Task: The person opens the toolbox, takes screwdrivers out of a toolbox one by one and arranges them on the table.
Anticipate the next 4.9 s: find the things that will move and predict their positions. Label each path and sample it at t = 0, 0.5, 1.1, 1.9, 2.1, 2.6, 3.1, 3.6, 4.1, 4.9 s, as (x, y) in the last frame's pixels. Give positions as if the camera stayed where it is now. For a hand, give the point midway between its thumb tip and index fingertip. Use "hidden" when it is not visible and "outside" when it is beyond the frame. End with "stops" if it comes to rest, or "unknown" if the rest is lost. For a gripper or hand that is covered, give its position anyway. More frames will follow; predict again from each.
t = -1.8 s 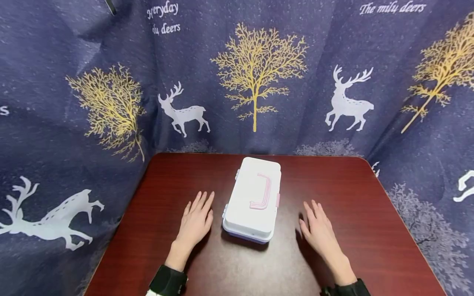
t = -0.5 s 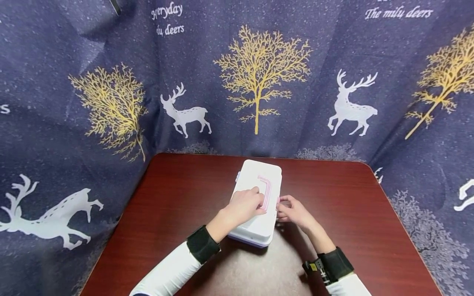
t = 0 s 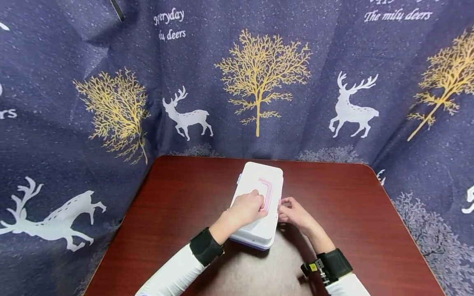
left hand: (262, 212) (274, 220) (270, 218) (258, 203) (256, 200) (249, 200) (235, 194) (224, 196) (213, 205) (205, 205)
right hand: (278, 208) (278, 208) (281, 206) (289, 210) (294, 209) (282, 211) (281, 212) (290, 212) (299, 213) (299, 213)

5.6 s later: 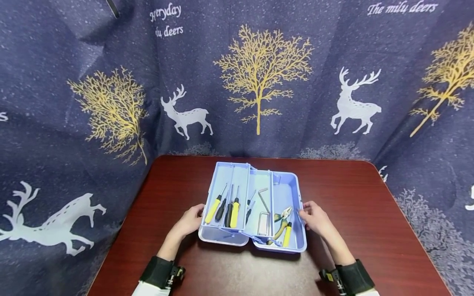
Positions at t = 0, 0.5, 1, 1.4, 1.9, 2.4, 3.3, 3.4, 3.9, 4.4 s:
slim yellow-handled screwdriver: (216, 206) (216, 206) (216, 206) (216, 206) (216, 206) (216, 206) (209, 217) (210, 218) (215, 209) (246, 196)
left hand: (206, 216) (204, 210) (203, 206) (205, 212) stops
right hand: (301, 211) (301, 211) (289, 197) (244, 192) (209, 200) (204, 208) (208, 213) (208, 212) (208, 207) (243, 198)

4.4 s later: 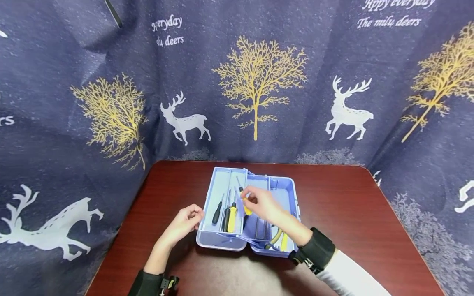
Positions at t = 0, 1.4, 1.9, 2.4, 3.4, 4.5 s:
slim yellow-handled screwdriver: (244, 197) (316, 209) (319, 210) (320, 210) (319, 214) (319, 214)
right hand: (241, 201) (318, 213) (323, 215) (326, 215) (304, 199) (212, 203)

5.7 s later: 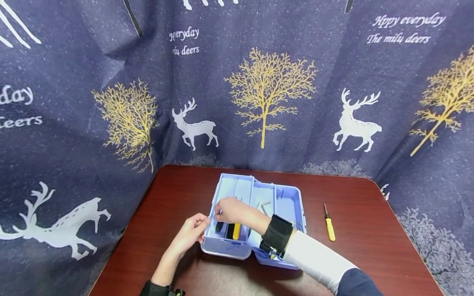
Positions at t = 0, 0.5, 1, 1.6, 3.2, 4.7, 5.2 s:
small black screwdriver: (220, 224) (222, 214) (238, 205) (272, 199) (339, 220) stops
right hand: (215, 220) (216, 215) (230, 209) (266, 201) (341, 221) (337, 224) (324, 211)

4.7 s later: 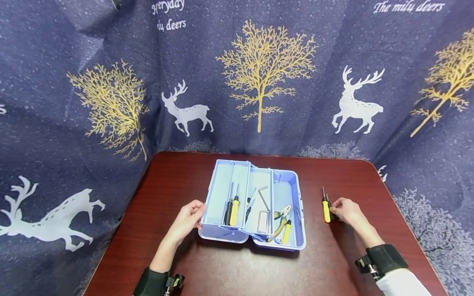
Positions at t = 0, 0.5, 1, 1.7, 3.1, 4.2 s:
thick yellow-handled screwdriver: (235, 208) (235, 208) (235, 208) (235, 213) (242, 208) (313, 198)
right hand: (334, 209) (321, 197) (276, 187) (233, 209) (236, 206) (309, 195)

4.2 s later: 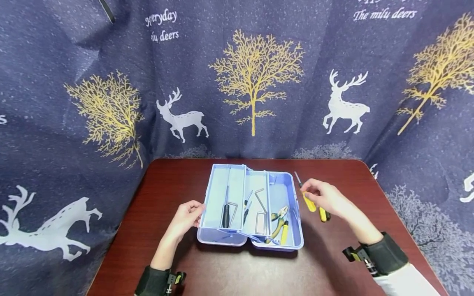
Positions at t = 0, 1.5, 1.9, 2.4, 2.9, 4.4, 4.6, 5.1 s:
thick yellow-handled screwdriver: (307, 197) (328, 208) stops
right hand: (303, 194) (332, 205) (331, 205) (333, 197) (303, 181) (225, 215) stops

